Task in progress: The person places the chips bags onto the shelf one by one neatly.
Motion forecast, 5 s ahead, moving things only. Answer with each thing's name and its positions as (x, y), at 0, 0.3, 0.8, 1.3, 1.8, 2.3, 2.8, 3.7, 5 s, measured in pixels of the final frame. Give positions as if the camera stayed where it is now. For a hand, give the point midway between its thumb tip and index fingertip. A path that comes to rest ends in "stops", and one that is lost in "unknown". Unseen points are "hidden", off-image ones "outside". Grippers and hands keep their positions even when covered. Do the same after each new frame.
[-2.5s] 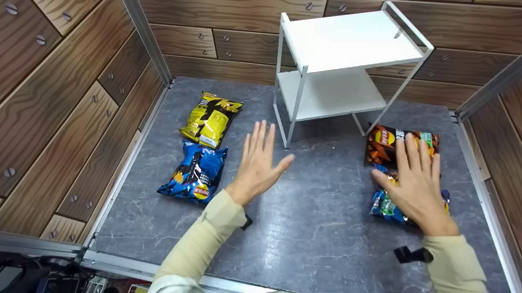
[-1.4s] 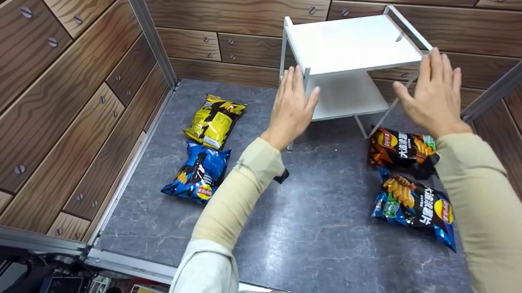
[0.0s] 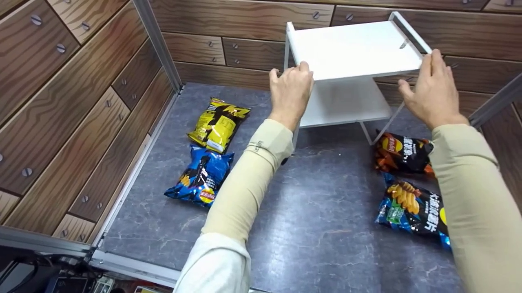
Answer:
white two-tier shelf: (347, 81) (347, 83) (343, 89) (338, 95) (327, 102) (323, 105) stops
left hand: (314, 79) (310, 81) (299, 85) (287, 89) (272, 94) (268, 97) (282, 89) (288, 94) (287, 94)
right hand: (420, 72) (419, 77) (416, 90) (412, 102) (405, 115) (402, 120) (403, 120) (428, 153) (399, 196)

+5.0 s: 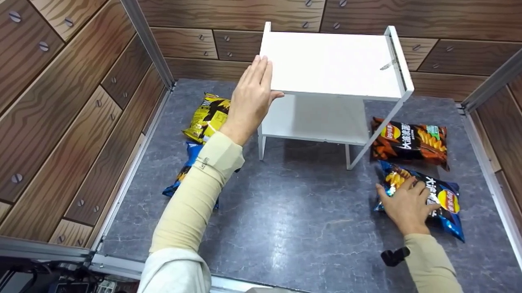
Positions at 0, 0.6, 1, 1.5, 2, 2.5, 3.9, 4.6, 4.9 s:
blue and black chips bag: (419, 196) (417, 196) (415, 197) (415, 198) (415, 197) (417, 197) (460, 129) (464, 94) (463, 75)
right hand: (399, 183) (397, 196) (391, 203) (395, 204) (406, 206) (414, 210) (460, 149) (459, 113) (458, 93)

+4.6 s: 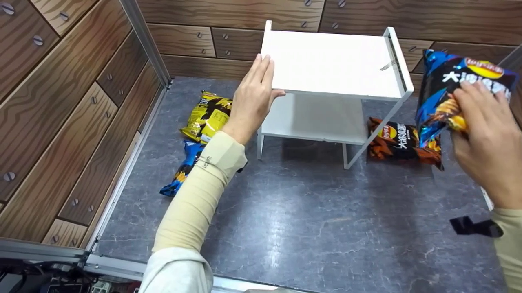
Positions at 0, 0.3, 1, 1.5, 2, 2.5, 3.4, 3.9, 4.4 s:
blue and black chips bag: (463, 94) (465, 76) (414, 48) (351, 50) (314, 53) (302, 57) (300, 51) (302, 51) (305, 52)
right hand: (457, 113) (457, 93) (408, 68) (349, 64) (312, 67) (298, 79) (294, 75) (308, 75) (367, 58)

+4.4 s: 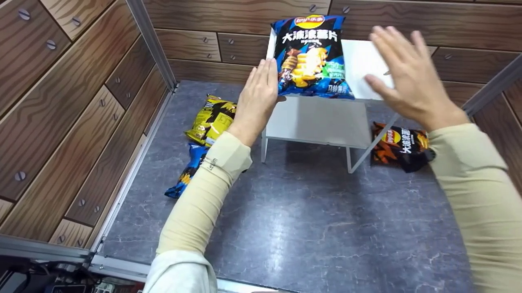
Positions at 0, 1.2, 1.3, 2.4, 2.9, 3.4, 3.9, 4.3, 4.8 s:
orange and black chips bag: (405, 147) (405, 147) (405, 147) (410, 146) (409, 153) (399, 159) (393, 159) stops
right hand: (373, 63) (421, 128) (420, 131) (421, 170) (404, 173) (381, 176) (379, 172) (379, 171) (383, 172)

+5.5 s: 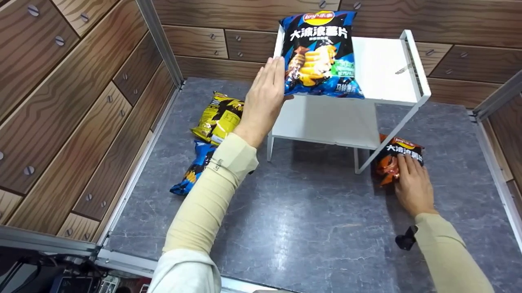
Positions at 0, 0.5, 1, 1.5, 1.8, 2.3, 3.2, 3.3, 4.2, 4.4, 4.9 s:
orange and black chips bag: (400, 161) (405, 154) (420, 141) (449, 117) (461, 100) (483, 70) (410, 31) (400, 37) (388, 58) stops
right hand: (402, 170) (414, 165) (430, 156) (457, 130) (472, 116) (493, 84) (430, 49) (421, 52) (377, 84) stops

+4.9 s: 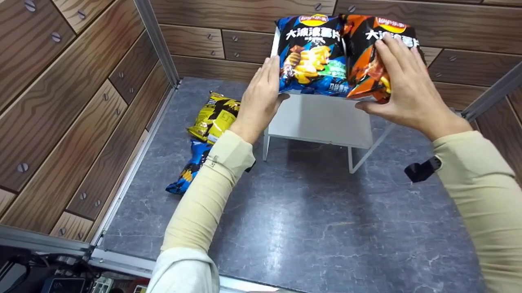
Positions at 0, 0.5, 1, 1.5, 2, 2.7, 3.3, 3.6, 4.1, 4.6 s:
blue and black chips bag: (194, 167) (194, 167) (194, 167) (194, 167) (194, 167) (194, 167) (194, 167) (210, 178) (210, 177) (219, 177)
right hand: (372, 84) (408, 88) (410, 93) (407, 93) stops

